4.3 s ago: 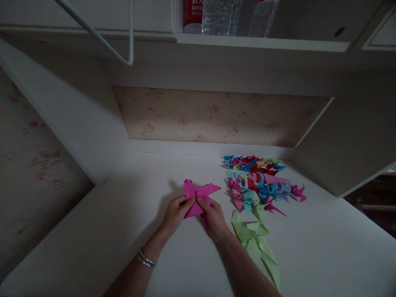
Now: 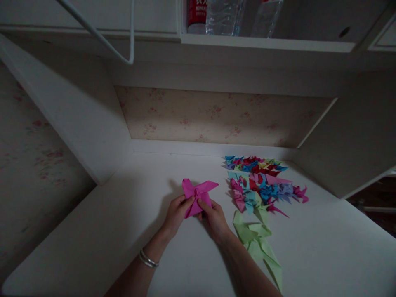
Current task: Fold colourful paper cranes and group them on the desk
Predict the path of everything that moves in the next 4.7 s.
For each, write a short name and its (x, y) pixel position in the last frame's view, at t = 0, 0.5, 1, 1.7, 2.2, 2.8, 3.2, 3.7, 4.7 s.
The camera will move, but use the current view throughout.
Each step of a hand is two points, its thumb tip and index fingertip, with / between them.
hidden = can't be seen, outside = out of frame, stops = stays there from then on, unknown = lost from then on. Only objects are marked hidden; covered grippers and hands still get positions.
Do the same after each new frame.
right hand: (200, 200)/(198, 208) (200, 199)/(199, 207) (201, 198)/(200, 208) (201, 198)/(200, 206) (201, 198)/(199, 207) (201, 201)/(200, 209) (200, 207)/(200, 215) (199, 209)/(198, 214) unknown

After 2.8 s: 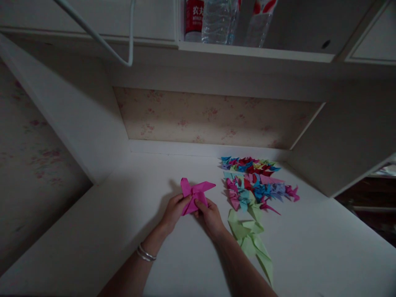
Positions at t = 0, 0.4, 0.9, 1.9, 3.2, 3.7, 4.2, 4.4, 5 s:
magenta paper pinwheel: (194, 194) (194, 198) (193, 199) (193, 199) (193, 199) (193, 191) (290, 256) (282, 256) (280, 250)
left hand: (192, 196)/(194, 199) (191, 200)/(193, 201) (192, 201)/(193, 203) (190, 201)/(192, 203) (191, 202)/(193, 204) (188, 191)/(188, 191) (287, 252)/(281, 247) (276, 250)/(271, 243) (260, 237)/(258, 229)
right hand: (197, 199)/(196, 207) (196, 205)/(196, 212) (195, 207)/(194, 213) unknown

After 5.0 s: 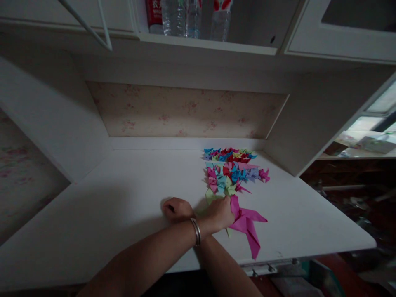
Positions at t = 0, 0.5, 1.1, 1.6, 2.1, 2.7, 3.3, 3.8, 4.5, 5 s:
left hand: (231, 213)/(230, 206) (228, 208)/(229, 206) (178, 192)/(181, 186) (174, 203)/(180, 199) (172, 200)/(178, 201) (172, 199)/(178, 201) (171, 200)/(178, 200) (172, 200)/(178, 200) (171, 200)/(178, 200) (171, 199)/(176, 202)
right hand: (166, 208)/(162, 209) (166, 209)/(163, 209) (168, 205)/(162, 198) (159, 214)/(157, 196) (161, 213)/(158, 201) (160, 213)/(157, 202) (161, 213)/(158, 201) (161, 213)/(158, 202) (161, 213)/(158, 202) (160, 215)/(155, 211)

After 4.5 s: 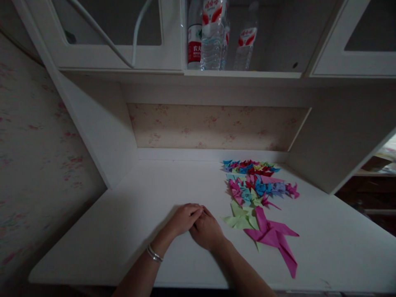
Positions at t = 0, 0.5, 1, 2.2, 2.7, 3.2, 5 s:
magenta paper pinwheel: (273, 234) (273, 234) (265, 229) (195, 195) (170, 174) (150, 158) (150, 158)
light green paper pinwheel: (241, 218) (241, 218) (241, 216) (174, 190) (154, 179) (136, 169) (136, 169)
bunch of pastel paper cranes: (259, 190) (259, 190) (259, 190) (256, 192) (251, 195) (246, 198) (171, 169)
left hand: (202, 210)/(207, 211) (201, 209)/(205, 213) (200, 213)/(205, 213) (196, 206)/(197, 199) unknown
right hand: (191, 223)/(186, 211) (191, 224)/(185, 220) (260, 229)/(261, 220) (272, 169)/(270, 169) unknown

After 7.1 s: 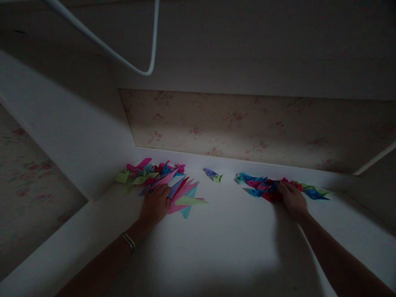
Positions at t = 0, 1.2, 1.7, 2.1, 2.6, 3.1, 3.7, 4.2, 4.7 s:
bunch of pastel paper cranes: (162, 177) (158, 177) (158, 176) (158, 176) (158, 176) (158, 176) (152, 176) (151, 177) (142, 173)
bunch of red, blue and yellow paper cranes: (275, 188) (184, 178) (184, 178) (184, 178) (184, 179) (166, 179) (165, 182) (170, 183) (168, 176)
left hand: (167, 198)/(173, 189) (166, 197)/(169, 192) (168, 197)/(170, 193) (169, 194)/(171, 192) (168, 194)/(168, 194) (164, 194)/(166, 194) (163, 199)/(167, 196) (191, 220)/(191, 199) (155, 191)/(164, 179)
right hand: (276, 183)/(274, 181) (258, 168)/(257, 164) unknown

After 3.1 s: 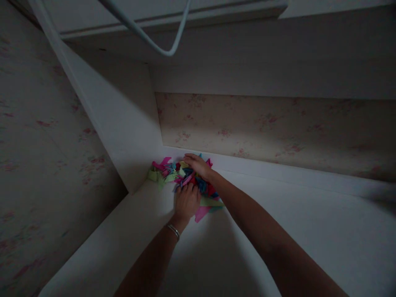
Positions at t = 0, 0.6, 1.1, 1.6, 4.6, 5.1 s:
bunch of pastel paper cranes: (178, 174) (178, 174) (180, 175) (170, 171) (171, 181) (171, 181)
bunch of red, blue and yellow paper cranes: (203, 177) (204, 180) (212, 182) (201, 175) (199, 180) (199, 180)
left hand: (199, 192)/(199, 192) (198, 197)/(201, 194) (228, 219)/(226, 198) (188, 188)/(195, 177) (231, 248)/(240, 247) (231, 248)/(240, 247)
right hand: (186, 160)/(185, 156) (261, 224)/(256, 222) (283, 244)/(277, 245) (278, 242)/(271, 244) unknown

